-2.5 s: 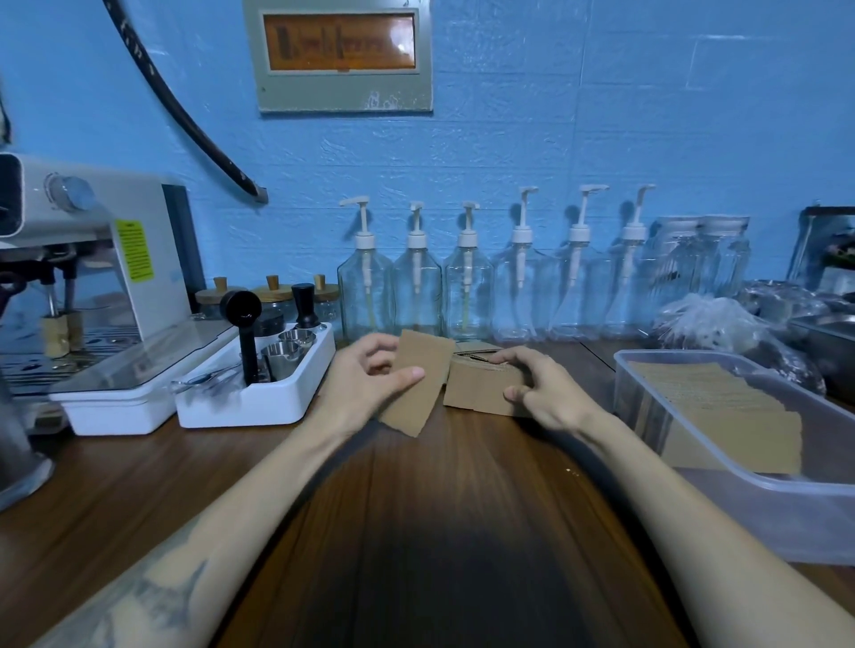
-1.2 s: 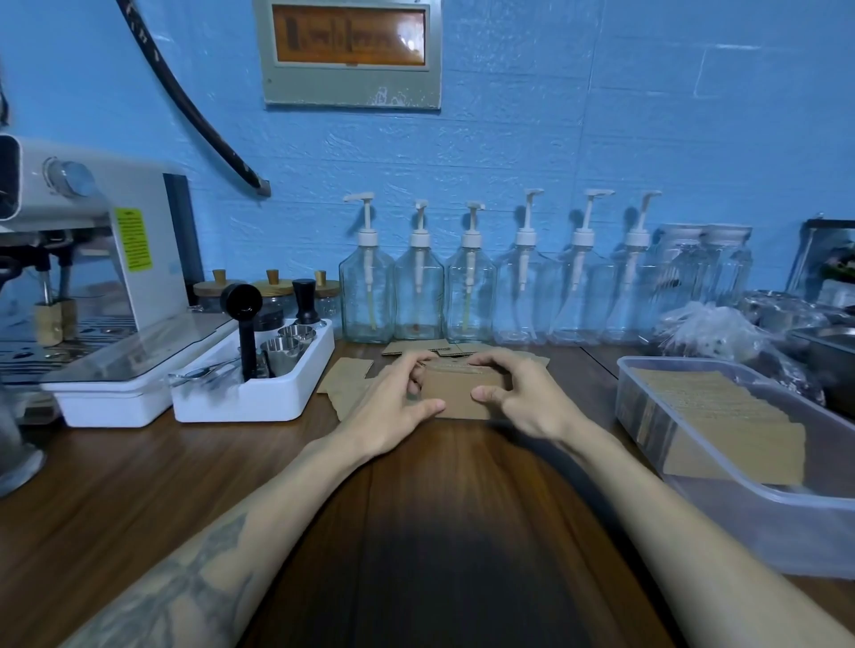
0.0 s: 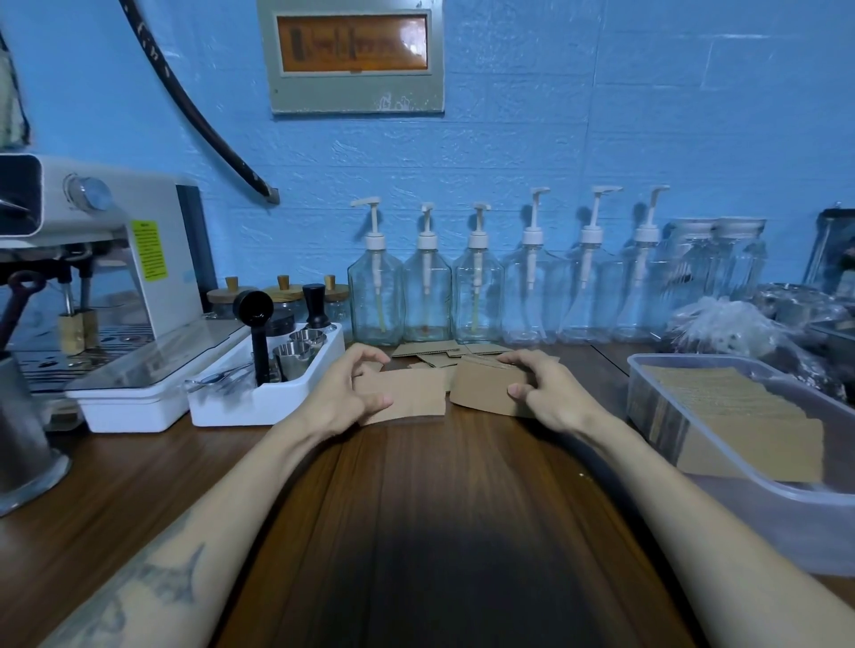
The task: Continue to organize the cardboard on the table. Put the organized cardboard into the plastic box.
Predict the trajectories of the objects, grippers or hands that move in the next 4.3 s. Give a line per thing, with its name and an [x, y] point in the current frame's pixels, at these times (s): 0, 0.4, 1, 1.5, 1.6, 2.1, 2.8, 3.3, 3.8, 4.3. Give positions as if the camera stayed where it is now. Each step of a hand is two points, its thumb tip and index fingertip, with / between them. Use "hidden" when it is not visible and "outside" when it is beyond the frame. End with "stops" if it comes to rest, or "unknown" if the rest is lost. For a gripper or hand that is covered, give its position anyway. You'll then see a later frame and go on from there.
stack of brown cardboard sleeves: [489, 387] [479, 391] [452, 401] [447, 400] [447, 400] [448, 399] [523, 350] [746, 396] [701, 432] [685, 440]
brown cardboard sleeve: [403, 394] [406, 376] hidden hidden hidden hidden hidden hidden hidden hidden
left hand: [391, 401]/[386, 366] [408, 356]/[393, 330] [454, 405]/[425, 342] [443, 399]/[440, 356] [444, 400]/[437, 355] [440, 398]/[438, 370] [526, 397]/[488, 337] [723, 411]/[658, 380] [673, 421]/[673, 394] [676, 402]/[663, 381]
right hand: [511, 388]/[498, 358] [508, 391]/[486, 360] [457, 391]/[457, 368] [458, 392]/[449, 355] [460, 391]/[451, 353] [458, 394]/[449, 364] [557, 354]/[547, 322] [822, 419]/[812, 379] [759, 462]/[757, 428] [745, 451]/[715, 406]

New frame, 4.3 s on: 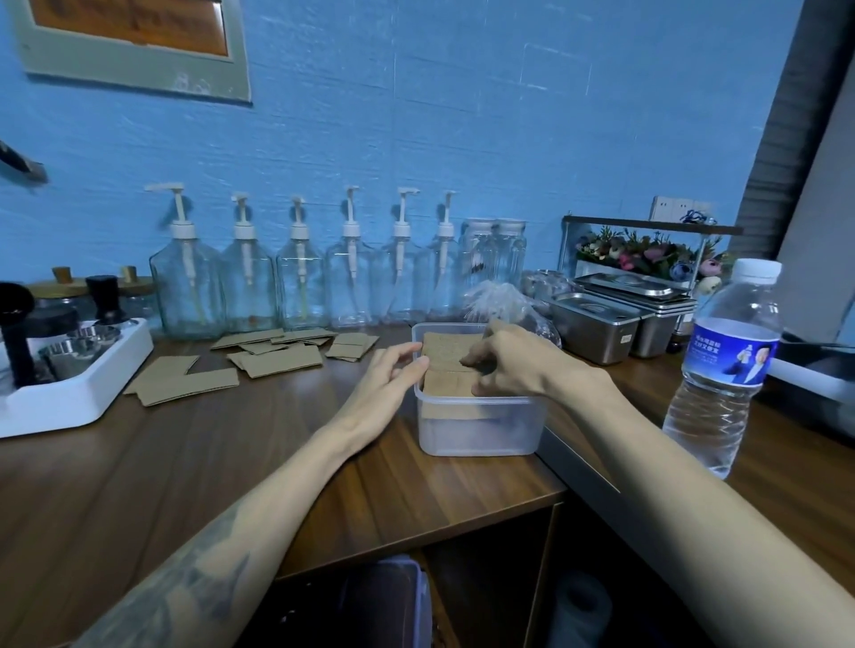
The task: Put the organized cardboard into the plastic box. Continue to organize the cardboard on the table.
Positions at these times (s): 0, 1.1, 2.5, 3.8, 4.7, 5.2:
stack of brown cardboard sleeves: [452, 387] [466, 384] [486, 392] [486, 392] [486, 392] hidden
bundle of brown cardboard sleeves: [188, 386] [188, 386] [219, 391] [252, 347] [267, 370] [267, 369]
left hand: [424, 356]/[425, 343] [387, 348]/[384, 334] [218, 388]/[215, 375] [213, 352]/[213, 338] [190, 386]/[186, 373] [196, 386]/[196, 377]
right hand: [474, 386]/[462, 358] [421, 350]/[424, 327] [271, 373]/[283, 358] [227, 376]/[233, 358] [292, 362]/[287, 350] [296, 362]/[284, 350]

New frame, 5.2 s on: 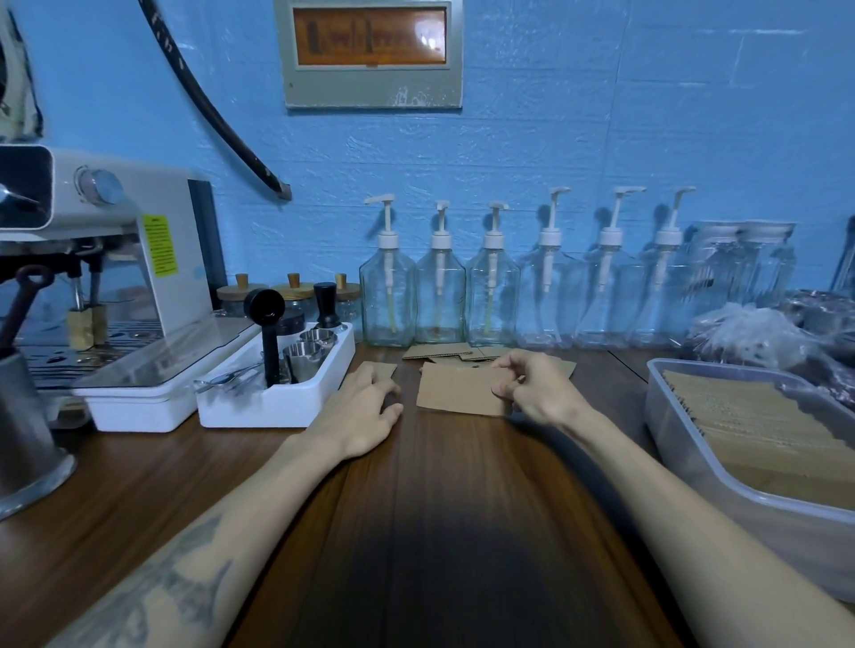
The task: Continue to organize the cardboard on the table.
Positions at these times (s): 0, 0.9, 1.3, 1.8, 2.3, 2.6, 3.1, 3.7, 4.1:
bundle of brown cardboard sleeves: [462, 389] [464, 389] [470, 384] [484, 380] [471, 390] [483, 393] [438, 399] [424, 395] [401, 388]
brown cardboard sleeve: [375, 374] [395, 394] [399, 402] [415, 408] [413, 372] [433, 398] hidden hidden hidden
left hand: [401, 401]/[397, 389] [414, 408]/[397, 387] [389, 414]/[395, 386] [412, 431]/[400, 391] [401, 361]/[375, 331] [422, 401]/[428, 379] [428, 404]/[418, 354] [411, 398]/[416, 379] [388, 390]/[397, 369]
right hand: [498, 387]/[489, 374] [498, 387]/[490, 374] [506, 383]/[498, 370] [515, 380]/[509, 365] [501, 387]/[490, 371] [509, 394]/[485, 376] [472, 400]/[450, 375] [462, 385]/[457, 373] [488, 389]/[485, 376]

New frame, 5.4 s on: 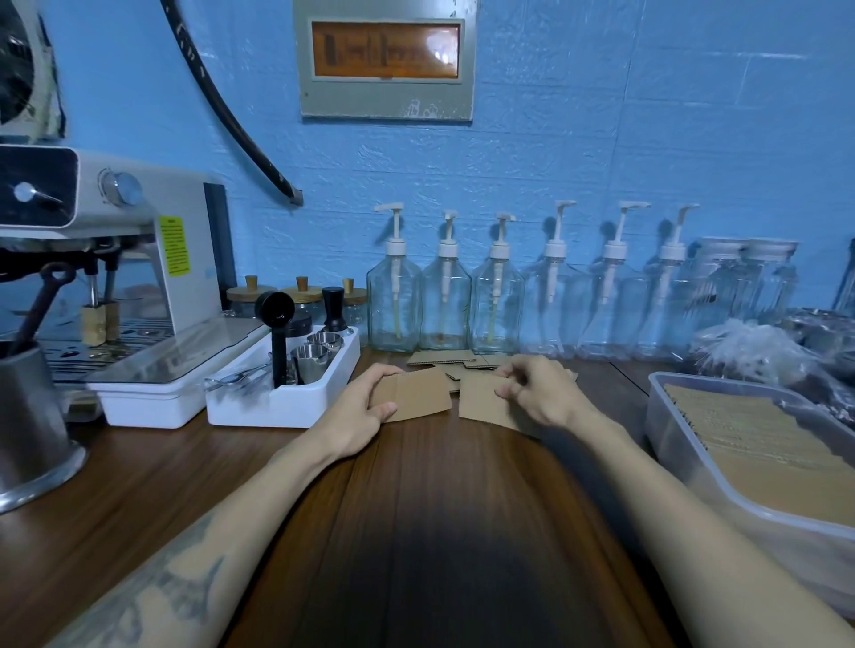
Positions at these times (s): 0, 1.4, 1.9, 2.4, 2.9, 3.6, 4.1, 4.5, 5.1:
bundle of brown cardboard sleeves: [412, 394] [426, 399] [395, 380] [401, 381] [401, 381] [405, 385] [423, 401] [424, 404] [415, 396]
brown cardboard sleeve: hidden hidden [458, 369] [449, 368] [453, 373] [481, 378] hidden hidden hidden
left hand: [395, 401]/[404, 374] [411, 402]/[419, 380] [381, 383]/[382, 364] [385, 382]/[393, 361] [385, 382]/[394, 360] [385, 386]/[394, 366] [421, 414]/[411, 383] [413, 403]/[418, 376] [399, 393]/[401, 376]
right hand: [498, 387]/[496, 382] [462, 397]/[451, 357] [460, 370]/[464, 350] [444, 357]/[448, 343] [447, 366]/[454, 362] [519, 388]/[509, 364] [472, 394]/[456, 371] [459, 407]/[449, 373] [514, 360]/[502, 356]

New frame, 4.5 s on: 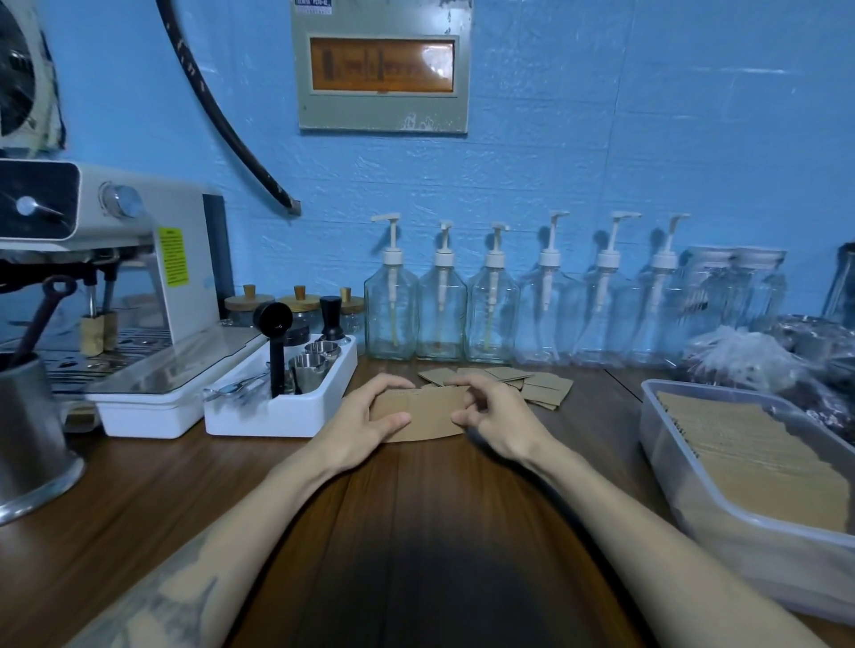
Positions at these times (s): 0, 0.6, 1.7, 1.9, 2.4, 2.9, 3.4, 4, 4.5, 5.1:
brown cardboard sleeve: [505, 374] [489, 375] [498, 378] [490, 386] [482, 416] hidden hidden hidden hidden hidden
left hand: [410, 412]/[414, 384] [396, 402]/[398, 384] [403, 399]/[404, 382] [403, 402]/[404, 385] [415, 427]/[407, 390] [415, 418]/[407, 398] [416, 421]/[416, 359] [410, 418]/[416, 392] [402, 412]/[405, 387] [408, 408]/[409, 386]
right hand: [455, 415]/[446, 382] [509, 369]/[498, 364] [510, 362]/[491, 358] [504, 371]/[483, 365] [488, 395]/[468, 391] [459, 424]/[473, 361] [451, 414]/[437, 374] [455, 414]/[445, 370] [488, 389]/[491, 370] [482, 375]/[494, 371]

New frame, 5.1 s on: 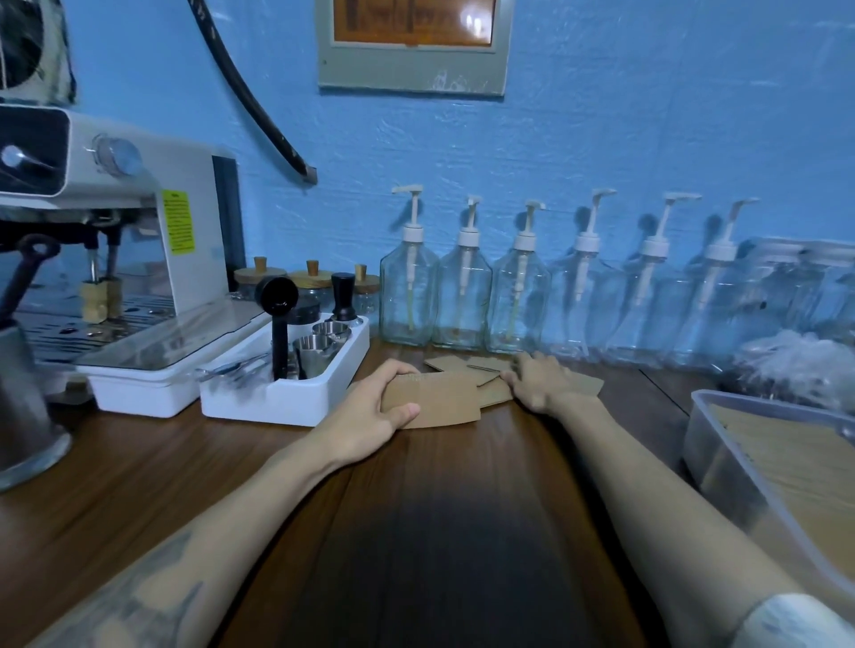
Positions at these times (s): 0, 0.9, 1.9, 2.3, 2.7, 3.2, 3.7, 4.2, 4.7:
bundle of brown cardboard sleeves: [433, 399] [421, 405] [434, 409] [429, 413] [429, 407] [398, 386] [399, 384] [399, 388] [423, 408]
brown cardboard sleeve: [497, 365] [500, 415] hidden hidden hidden hidden hidden hidden hidden
brown cardboard sleeve: [448, 363] [448, 363] [448, 363] [448, 363] [448, 363] [455, 368] [461, 363] [494, 375] hidden
left hand: [419, 402]/[422, 378] [407, 409]/[408, 383] [427, 414]/[421, 387] [427, 414]/[427, 388] [414, 406]/[413, 385] [388, 390]/[383, 369] [389, 388]/[384, 367] [387, 392]/[382, 368] [380, 441]/[402, 377]
right hand: [503, 368]/[516, 365] [505, 438]/[513, 377] [448, 416]/[466, 402] [459, 406]/[443, 366] [474, 389]/[473, 365] [462, 370]/[473, 361] [475, 389]/[478, 354] [539, 390]/[537, 356] [474, 410]/[473, 374]

